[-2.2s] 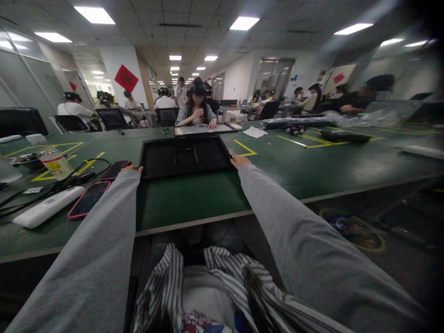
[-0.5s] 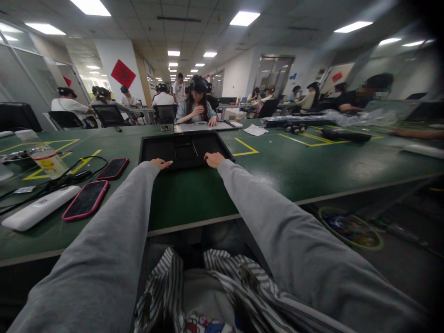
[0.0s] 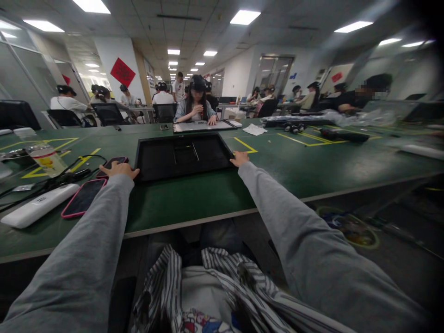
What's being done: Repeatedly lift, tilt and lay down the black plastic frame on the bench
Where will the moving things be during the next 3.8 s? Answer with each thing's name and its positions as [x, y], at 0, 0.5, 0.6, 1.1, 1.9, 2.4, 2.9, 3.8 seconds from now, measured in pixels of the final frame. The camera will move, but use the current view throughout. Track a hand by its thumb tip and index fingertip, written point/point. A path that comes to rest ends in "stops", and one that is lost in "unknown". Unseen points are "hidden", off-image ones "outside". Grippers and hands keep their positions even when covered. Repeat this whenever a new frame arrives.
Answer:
black plastic monitor bezel frame: [181, 154] [174, 102] [172, 88] [182, 149] [182, 153] [181, 151] [182, 150] [176, 120]
right hand: [231, 159]/[234, 152] [240, 122]/[243, 108] [243, 120]/[247, 104] [235, 154]/[233, 146] [221, 162]/[220, 155] [207, 168]/[202, 163] [199, 151]/[203, 161] [237, 130]/[238, 118]

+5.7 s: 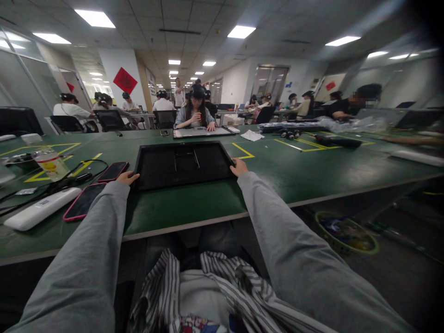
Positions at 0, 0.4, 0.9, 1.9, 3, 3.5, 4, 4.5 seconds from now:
black plastic monitor bezel frame: [182, 162] [182, 158] [182, 156] [185, 161] [185, 162] [184, 161] [185, 134] [182, 149]
left hand: [139, 174]/[138, 175] [137, 170]/[133, 169] [137, 169]/[133, 166] [138, 173]/[135, 169] [138, 173]/[136, 170] [141, 174]/[135, 172] [132, 161]/[123, 156] [135, 166]/[131, 162]
right hand: [232, 166]/[232, 159] [234, 161]/[232, 153] [234, 161]/[233, 152] [233, 165]/[230, 158] [232, 163]/[232, 157] [232, 166]/[231, 157] [245, 152]/[250, 139] [235, 160]/[236, 149]

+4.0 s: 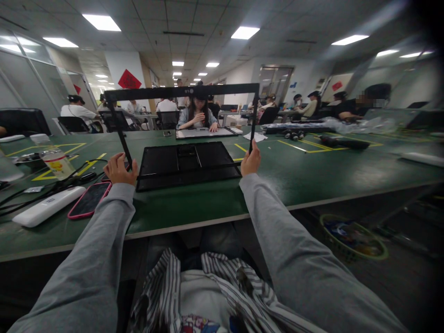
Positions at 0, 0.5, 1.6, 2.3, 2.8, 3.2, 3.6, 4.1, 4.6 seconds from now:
black plastic monitor bezel frame: [187, 135] [185, 150] [184, 162] [185, 163] [185, 163] [207, 156] [216, 152] [204, 156] [187, 164]
black plastic monitor back cover: [187, 163] [187, 163] [187, 163] [187, 163] [185, 164] [207, 157] [216, 153] [204, 157] [187, 165]
left hand: [135, 161]/[126, 156] [138, 166]/[134, 162] [141, 176]/[137, 175] [140, 174]/[138, 174] unknown
right hand: [247, 153]/[252, 141] [238, 161]/[238, 150] [233, 166]/[232, 159] [235, 166]/[233, 160] [238, 163]/[237, 159] [241, 160]/[241, 156] [241, 161]/[240, 157] [242, 161]/[242, 158] [236, 166]/[236, 160]

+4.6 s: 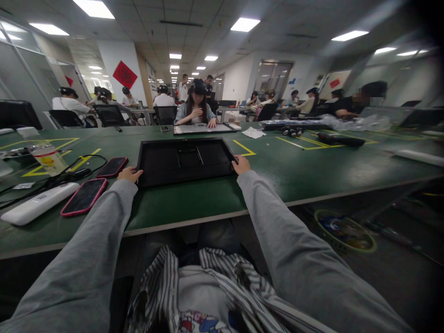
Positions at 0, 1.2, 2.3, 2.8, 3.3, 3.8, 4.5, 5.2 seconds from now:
black plastic monitor bezel frame: [185, 160] [187, 142] [186, 158] stops
left hand: [142, 172]/[136, 170] [140, 163]/[133, 156] [143, 169]/[137, 167] stops
right hand: [234, 162]/[235, 156] [245, 154]/[246, 140] [237, 164]/[236, 156] stops

